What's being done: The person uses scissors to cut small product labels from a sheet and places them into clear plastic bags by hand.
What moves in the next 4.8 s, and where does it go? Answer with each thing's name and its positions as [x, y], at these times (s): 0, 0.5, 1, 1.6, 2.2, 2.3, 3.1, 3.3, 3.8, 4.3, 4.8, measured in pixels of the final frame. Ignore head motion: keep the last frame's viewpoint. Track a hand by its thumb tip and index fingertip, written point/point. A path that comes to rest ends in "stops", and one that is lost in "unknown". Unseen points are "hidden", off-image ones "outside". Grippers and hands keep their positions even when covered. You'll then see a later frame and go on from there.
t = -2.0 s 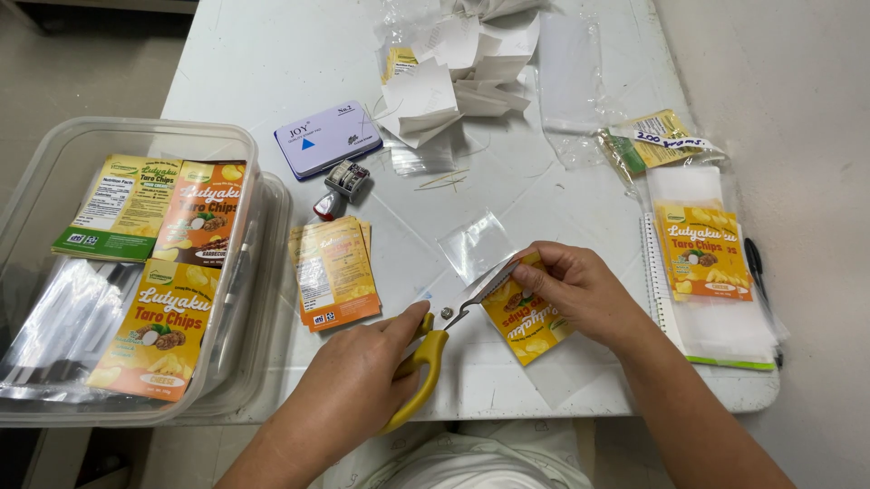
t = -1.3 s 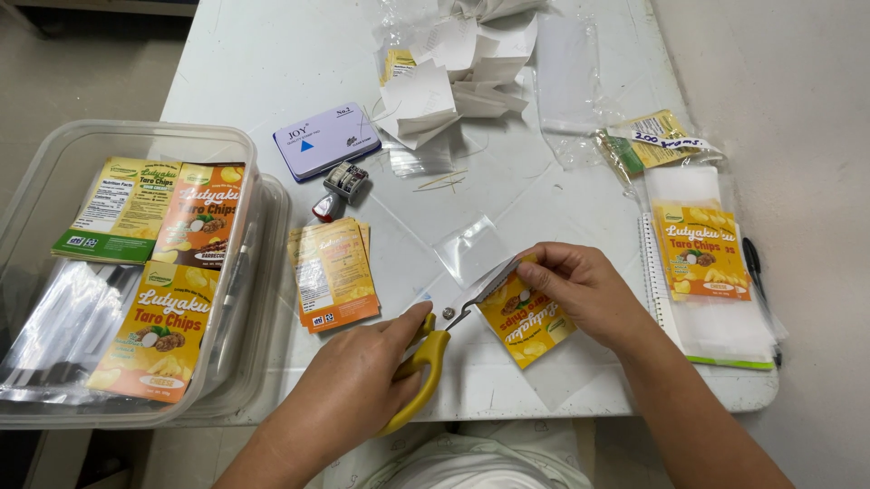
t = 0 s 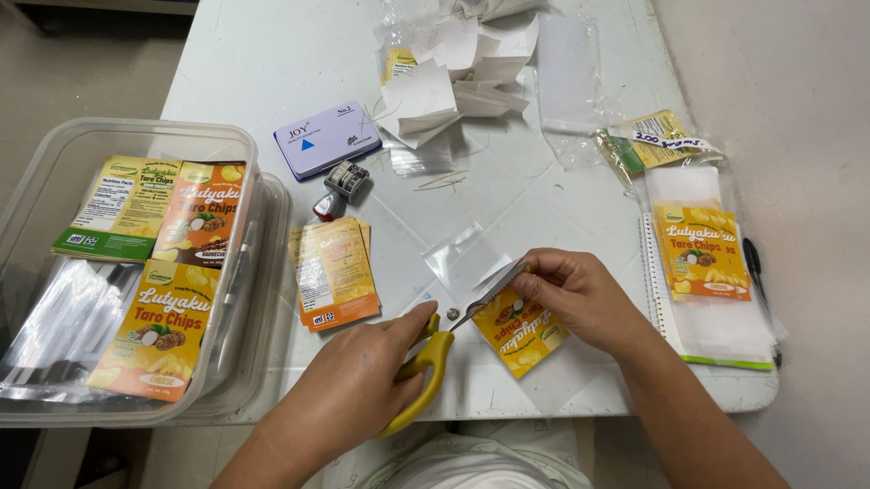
yellow-handled scissors: [442, 333] [443, 333] [444, 330] [383, 206] [322, 141] [319, 138] [312, 149] stops
clear bag with yellow taro chips label: [519, 326] [521, 326] [520, 326] [526, 313] [531, 297] [530, 296] [538, 316] [534, 309] [527, 307] [524, 320] [526, 302]
white label backing sheet: hidden hidden hidden hidden hidden hidden [545, 273] [547, 271] [544, 302] [468, 421] [463, 251]
left hand: [419, 374]/[431, 306] [421, 373]/[432, 307] [425, 370]/[436, 306] [383, 242]/[365, 183] [305, 160]/[300, 150] [307, 166]/[304, 155] [522, 304]/[538, 306] [527, 302]/[534, 307] [508, 322]/[511, 322] [421, 456]/[427, 458] [404, 286]/[419, 287]
right hand: [514, 280]/[505, 289] [514, 280]/[504, 288] [511, 281]/[497, 287] [521, 264]/[500, 267] [526, 255]/[496, 260] [539, 265]/[520, 257] [552, 278]/[519, 282] [558, 278]/[530, 287] [571, 261]/[525, 275] [521, 304]/[503, 285] [488, 336]/[487, 283]

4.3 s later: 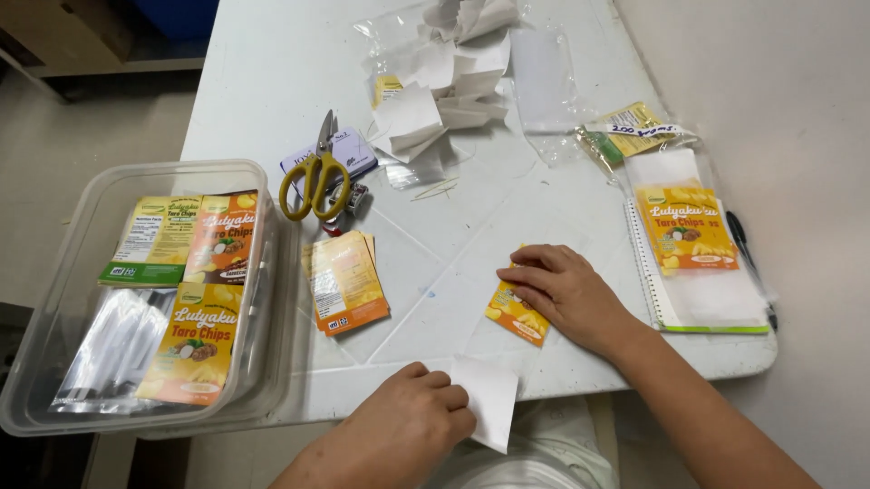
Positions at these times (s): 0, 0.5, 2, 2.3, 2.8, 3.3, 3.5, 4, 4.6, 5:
clear bag with yellow taro chips label: [525, 303] [525, 287] [529, 284] [524, 290] [524, 299] [574, 278] [687, 227] [674, 217] stops
white label backing sheet: [481, 399] [455, 238] hidden hidden hidden hidden hidden hidden hidden hidden
pile of white backing papers: [435, 99] [435, 99] [472, 70] [471, 74] [471, 98] stops
stack of labeled clear bags: [688, 235] [688, 235] [688, 235] [688, 235] [688, 235] [688, 235] [688, 235] [688, 235] [688, 235] [675, 221]
left hand: [441, 435]/[447, 436] [407, 275]/[420, 274] [475, 135]/[470, 98] [437, 114]/[450, 107] [502, 166]/[527, 116] [454, 182]/[457, 140] [439, 176]/[435, 135] [439, 180]/[437, 142] [553, 277]/[568, 240] [546, 326]/[566, 296]
right hand: [520, 289]/[502, 274] [493, 322]/[488, 274] [491, 310]/[487, 293] [502, 314]/[486, 298] [531, 299]/[568, 212] [597, 262]/[618, 197] [701, 211]/[725, 155] [644, 244]/[686, 201] [656, 241]/[686, 199] [660, 245]/[686, 197]

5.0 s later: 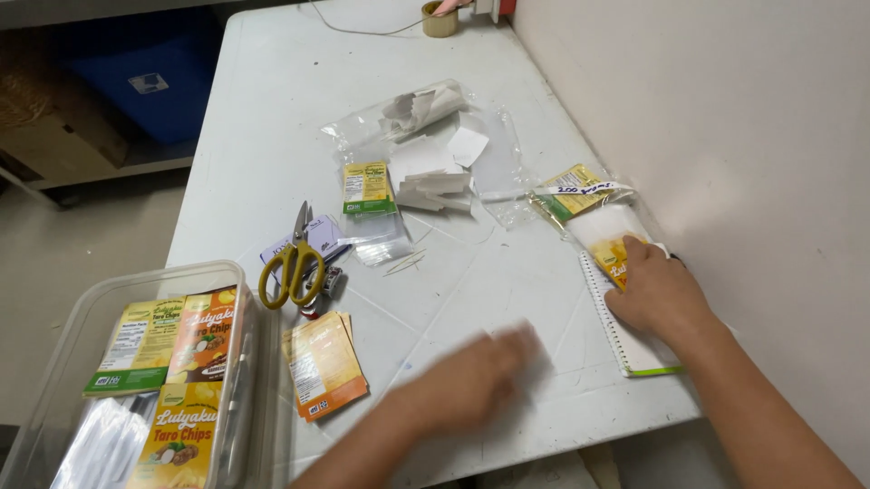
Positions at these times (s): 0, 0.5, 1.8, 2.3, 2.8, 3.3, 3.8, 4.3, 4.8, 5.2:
stack of labeled clear bags: [627, 269] [630, 268] [429, 303] [430, 303] [406, 372] [407, 381] [404, 383] [404, 383] [409, 393] [414, 376]
clear bag with yellow taro chips label: hidden hidden [644, 268] [626, 275] [623, 279] [619, 280] [604, 294] [598, 273] [399, 372] [406, 362]
left hand: [519, 384]/[535, 352] [455, 256]/[461, 224] [437, 346]/[402, 298] [434, 342]/[428, 334] [402, 384]/[370, 334] [404, 388]/[388, 386] [406, 391]/[383, 384] [384, 390]/[370, 362] [379, 393]/[367, 352] [404, 395]/[384, 363]
right hand: [618, 292]/[633, 245] [633, 290]/[634, 242] [475, 327]/[476, 286] [610, 304]/[642, 268] [621, 307]/[646, 270] [616, 310]/[634, 269] [589, 310]/[624, 275] [614, 288]/[605, 269] [436, 376]/[437, 324] [428, 409]/[434, 352]

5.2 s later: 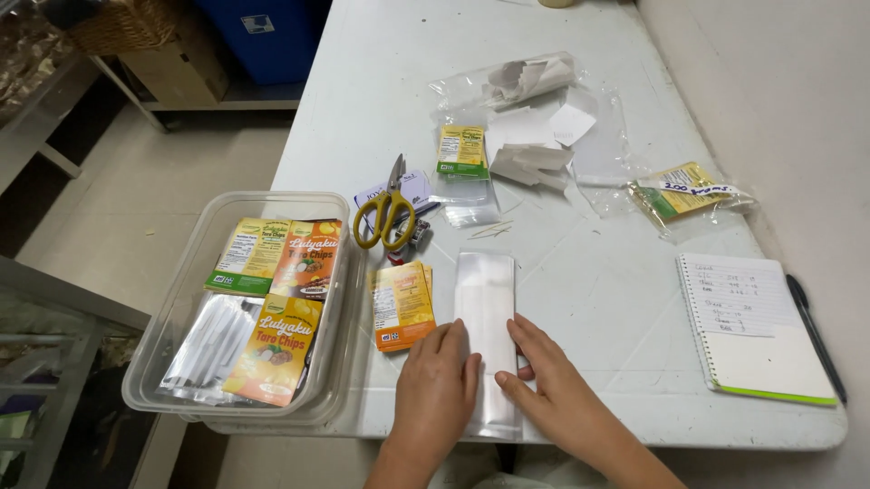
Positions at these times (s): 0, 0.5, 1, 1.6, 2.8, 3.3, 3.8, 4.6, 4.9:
stack of labeled clear bags: [487, 342] [479, 337] [474, 325] [471, 319] stops
clear bag with yellow taro chips label: [487, 326] [478, 323] [472, 311] [470, 311] [507, 292] [565, 314] [570, 321] stops
orange nutrition facts label: [404, 307] [404, 307] [404, 307] [399, 301] [404, 303] [407, 301] [561, 277] [551, 266] [567, 284]
left hand: [476, 358]/[461, 323] [497, 454]/[477, 354] [447, 370]/[441, 335] [396, 347]/[409, 323] [392, 355]/[410, 332] [381, 362]/[412, 327] [549, 318]/[558, 296] [528, 231]/[525, 231] [533, 243]/[541, 247]
right hand: [500, 375]/[510, 324] [500, 368]/[502, 316] [504, 352]/[506, 303] [514, 350]/[506, 315] [535, 307]/[536, 296] [596, 334]/[586, 320] [584, 259]/[559, 251] [561, 227]/[544, 223] [552, 241]/[550, 242]

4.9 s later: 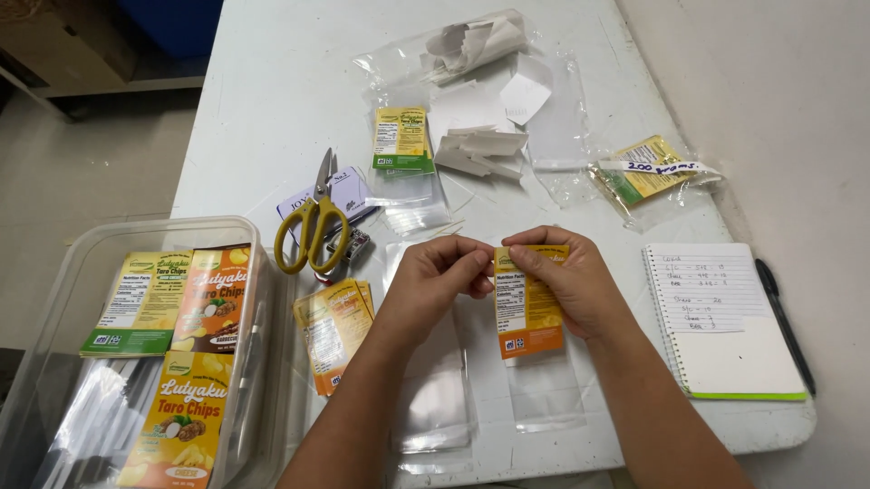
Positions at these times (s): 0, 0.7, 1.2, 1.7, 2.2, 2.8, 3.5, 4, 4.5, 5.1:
yellow-handled scissors: [317, 216] [317, 216] [314, 211] [321, 210] [427, 220] [491, 280] [494, 283] stops
orange nutrition facts label: [529, 300] [519, 308] [517, 285] [511, 272] [538, 246] [576, 223] stops
left hand: [486, 256]/[497, 257] [485, 260]/[490, 260] [325, 240]/[320, 224] [321, 247]/[317, 218] [467, 260]/[438, 208] [479, 316]/[485, 254] [484, 312]/[485, 254] [482, 312]/[485, 257] [485, 315]/[488, 259] [485, 319]/[491, 262]
right hand: [509, 250]/[508, 249] [488, 284]/[492, 252] [499, 255]/[508, 244] [490, 268]/[506, 239] [518, 243]/[552, 193] [559, 222]/[600, 186] stops

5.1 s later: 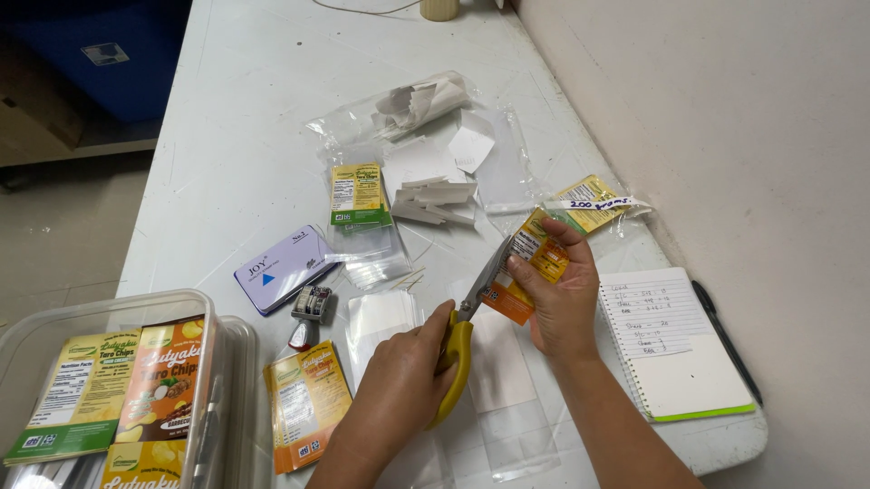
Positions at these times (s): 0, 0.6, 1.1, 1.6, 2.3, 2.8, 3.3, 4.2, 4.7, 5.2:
yellow-handled scissors: [461, 325] [459, 322] [459, 322] [459, 319] [457, 318] [454, 317] [392, 292] [288, 285] [286, 293] [286, 293]
orange nutrition facts label: [526, 266] [514, 273] [513, 274] [508, 278] [503, 281] [499, 282] [485, 284] [472, 299] [477, 345] [494, 354]
left hand: [450, 364]/[451, 307] [449, 363]/[448, 298] [451, 363]/[447, 301] [450, 361]/[447, 293] [451, 362]/[446, 291] [448, 361]/[444, 292] [414, 319]/[386, 282] [338, 281]/[335, 262] [445, 306]/[449, 303] [451, 328]/[457, 323]
right hand: [509, 263]/[543, 226] [497, 270]/[529, 232] [496, 270]/[527, 232] [490, 276]/[516, 237] [480, 277]/[508, 239] [474, 281]/[500, 242] [475, 281]/[496, 239] [461, 304]/[504, 233] [449, 311]/[450, 296] [453, 328]/[457, 318]

